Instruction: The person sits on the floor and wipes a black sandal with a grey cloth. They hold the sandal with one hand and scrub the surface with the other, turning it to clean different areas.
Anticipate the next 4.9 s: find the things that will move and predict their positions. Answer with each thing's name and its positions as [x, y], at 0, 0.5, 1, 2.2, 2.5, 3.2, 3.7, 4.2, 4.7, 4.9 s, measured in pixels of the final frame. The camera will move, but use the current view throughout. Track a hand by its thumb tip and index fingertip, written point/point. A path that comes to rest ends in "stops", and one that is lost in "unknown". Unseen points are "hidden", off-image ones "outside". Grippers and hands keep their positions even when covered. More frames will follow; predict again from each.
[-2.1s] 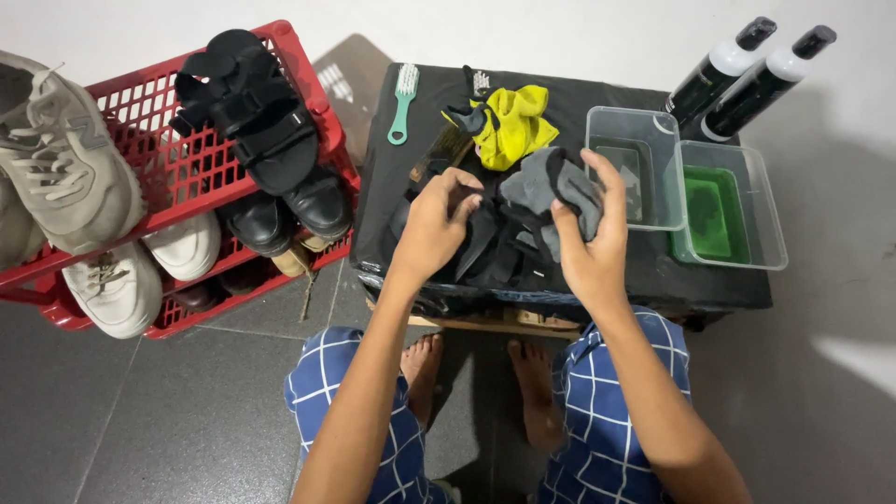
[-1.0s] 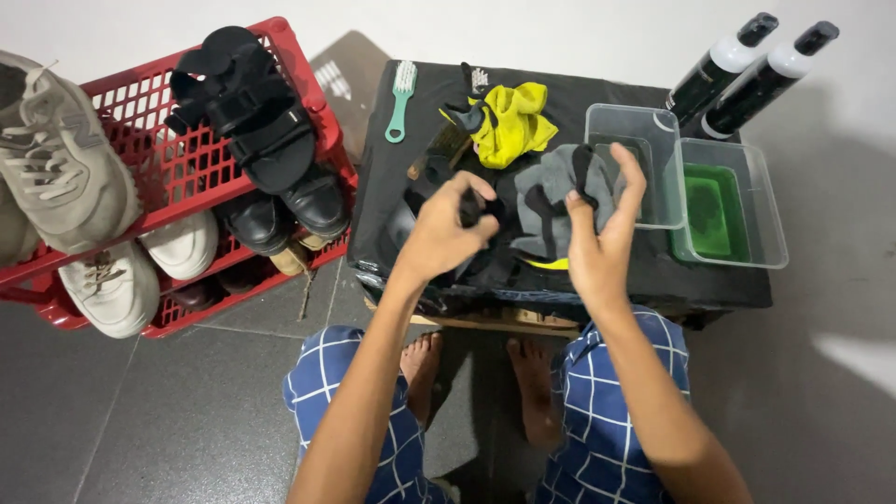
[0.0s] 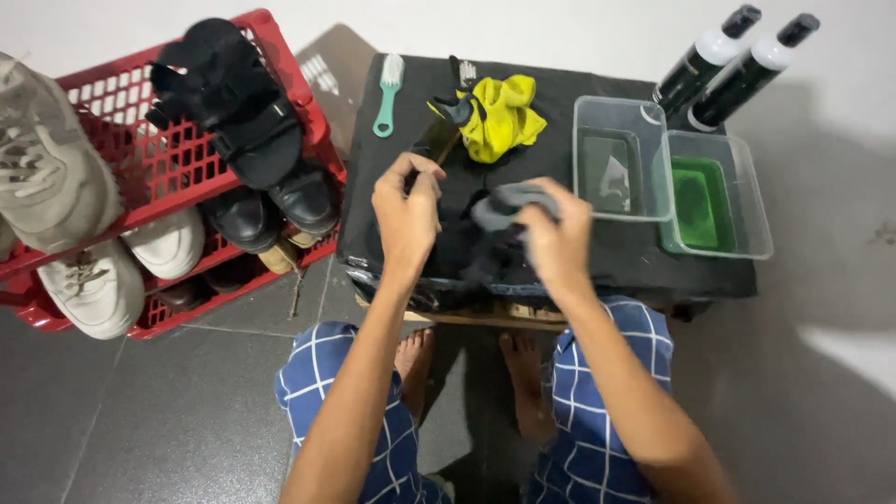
black strap sandal: [465, 241] [479, 234] [482, 241] [481, 243] [482, 239] [483, 216] [489, 194] [485, 190] [483, 189] [474, 188]
grey cloth with yellow underside: [512, 209] [550, 197] [550, 229] [535, 248] [531, 243] [536, 222] [575, 175] [546, 182] [540, 173] [507, 199]
left hand: [424, 183]/[440, 180] [492, 193]/[472, 184] [504, 226]/[479, 190] [497, 211]/[470, 186] [494, 211]/[468, 190] [492, 262]/[466, 166] [473, 246]/[472, 156] [471, 230]/[469, 150] stops
right hand: [519, 215]/[513, 192] [554, 204]/[547, 178] [564, 248]/[549, 206] [524, 302]/[517, 235] [515, 283]/[515, 245] [529, 257]/[520, 229] [554, 182]/[573, 120] [548, 185]/[549, 136] [546, 181]/[541, 133] [515, 212]/[499, 166]

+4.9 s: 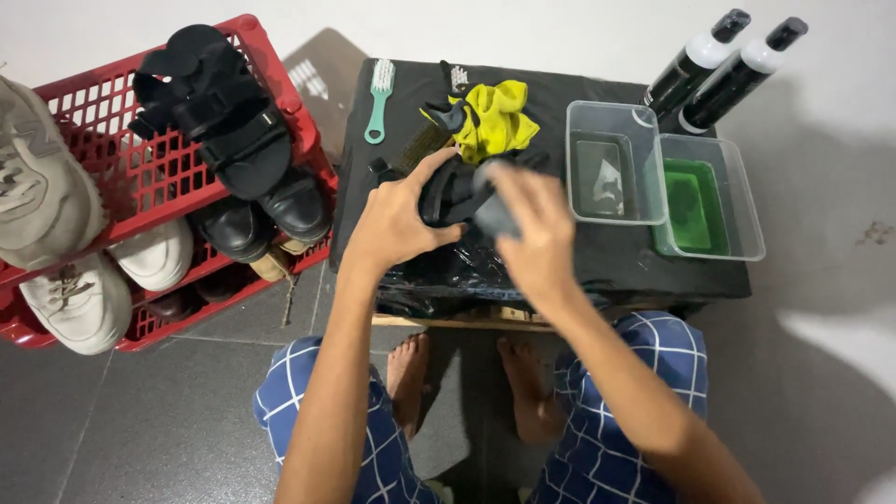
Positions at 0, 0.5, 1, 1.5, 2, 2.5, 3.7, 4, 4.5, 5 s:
black strap sandal: [462, 193] [465, 189] [451, 188] [451, 194] [468, 199] [461, 231] [453, 232] [460, 231] [456, 223] [451, 227]
grey cloth with yellow underside: [496, 204] [514, 183] [486, 213] [498, 200] [516, 247] [562, 188] [499, 200] [494, 212] [529, 186] [440, 246]
left hand: [456, 233]/[453, 150] [459, 230]/[437, 145] [433, 229]/[433, 152] [451, 241]/[437, 160] [446, 253]/[445, 165] [441, 285]/[463, 211] [432, 256]/[442, 190] [454, 236]/[439, 180] [432, 211]/[420, 171] [430, 183]/[416, 194]
right hand: [503, 217]/[487, 172] [526, 195]/[512, 150] [467, 237]/[441, 211] [483, 228]/[462, 189] [535, 233]/[524, 199] [597, 154]/[615, 125] [496, 214]/[485, 161] [502, 235]/[479, 186] [531, 195]/[544, 134] [437, 271]/[426, 227]

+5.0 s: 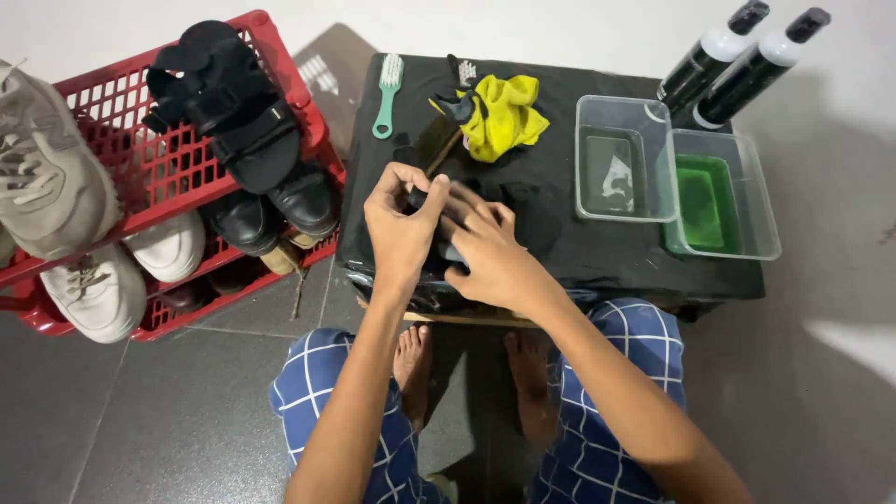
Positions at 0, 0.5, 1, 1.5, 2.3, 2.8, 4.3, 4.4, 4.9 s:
grey cloth with yellow underside: [451, 244] [458, 231] [465, 218] [495, 182] [486, 211] [492, 203] [481, 191] [478, 192] [460, 196]
left hand: [441, 180]/[427, 191] [441, 174]/[439, 187] [427, 166]/[420, 158] [439, 173]/[436, 162] [448, 170]/[442, 151] [468, 187]/[452, 154] [470, 186]/[462, 167] [469, 186]/[459, 172] [454, 183]/[452, 183]
right hand: [447, 268]/[437, 224] [427, 264]/[425, 238] [448, 243]/[446, 218] [482, 170]/[493, 148] [466, 224]/[466, 182] [466, 200]/[478, 160] [477, 206]/[473, 164] [472, 206]/[465, 169] [464, 236]/[459, 203]

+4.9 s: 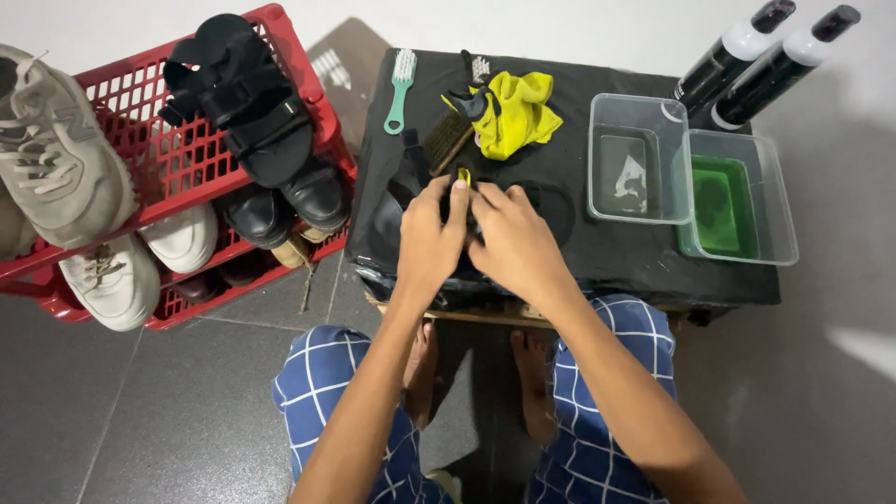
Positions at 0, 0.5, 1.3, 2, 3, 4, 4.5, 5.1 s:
grey cloth with yellow underside: [468, 196] [463, 207] [475, 205] [462, 232] [495, 180] [492, 208] [497, 206] [474, 211]
left hand: [461, 183]/[459, 182] [433, 176]/[438, 172] [457, 173]/[463, 174] [427, 172]/[441, 188] [429, 186]/[429, 192] [467, 186]/[436, 193] [448, 214]/[454, 222] [441, 214]/[424, 197]
right hand: [471, 236]/[467, 203] [474, 225]/[463, 172] [471, 226]/[478, 206] [474, 251]/[479, 217] [505, 189]/[502, 172] [512, 191]/[506, 183] [510, 182]/[512, 180] [467, 231]/[451, 192]

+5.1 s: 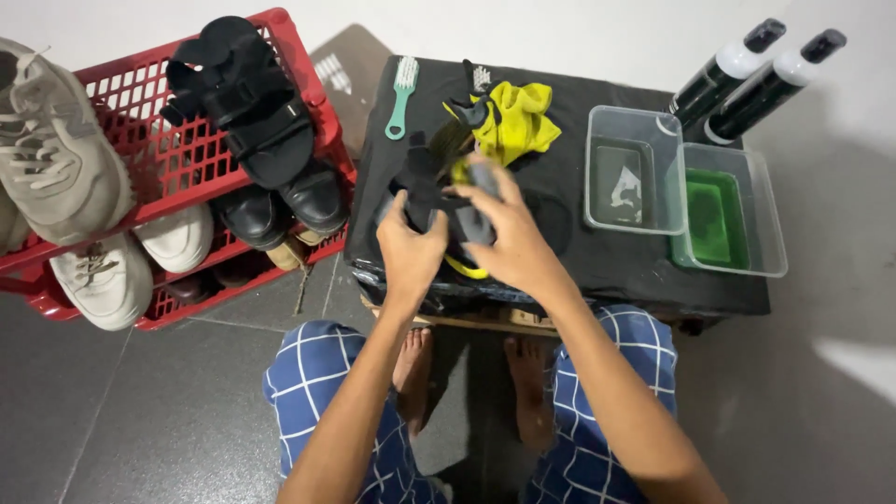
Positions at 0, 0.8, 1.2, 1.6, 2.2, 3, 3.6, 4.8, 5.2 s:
grey cloth with yellow underside: [473, 213] [462, 232] [512, 194] [454, 227] [479, 197] [456, 217] [456, 209] [454, 203] [458, 215]
left hand: [440, 215]/[424, 198] [417, 181]/[416, 177] [423, 179]/[425, 186] [422, 179]/[424, 179] [408, 184]/[403, 169] [424, 188]/[424, 188] [468, 194]/[432, 178] [399, 179]/[417, 171] [418, 185]/[413, 171]
right hand: [465, 233]/[450, 194] [453, 251]/[450, 218] [513, 202]/[514, 159] [452, 252]/[438, 208] [478, 211]/[480, 156] [456, 240]/[445, 208] [441, 217]/[447, 213] [441, 229]/[448, 197] [437, 242]/[446, 212]

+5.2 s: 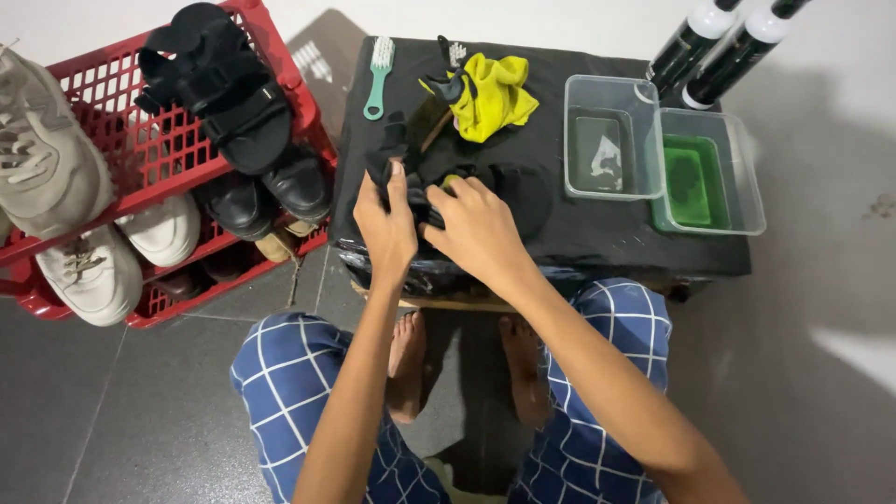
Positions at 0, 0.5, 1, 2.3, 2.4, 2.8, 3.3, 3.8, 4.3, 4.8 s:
black strap sandal: [451, 199] [452, 202] [451, 217] [449, 209] [448, 207] [445, 209] [453, 204] [456, 196] stops
grey cloth with yellow underside: [441, 196] [442, 197] [514, 150] [491, 218] [501, 217] [466, 204] [430, 212] stops
left hand: [397, 166]/[394, 153] [409, 160]/[404, 181] [413, 168]/[406, 200] [410, 177]/[405, 189] [413, 179]/[404, 191] [414, 179]/[407, 191] [405, 178]/[407, 180] [402, 179]/[413, 175] [403, 180]/[401, 184] [397, 178]/[402, 186]
right hand: [421, 224]/[429, 193] [429, 224]/[429, 193] [512, 170]/[533, 147] [487, 242]/[500, 193] [493, 242]/[507, 198] [471, 241]/[466, 171] [444, 227]/[415, 188] [440, 235]/[413, 196] [440, 232]/[429, 201] [445, 239]/[421, 173]

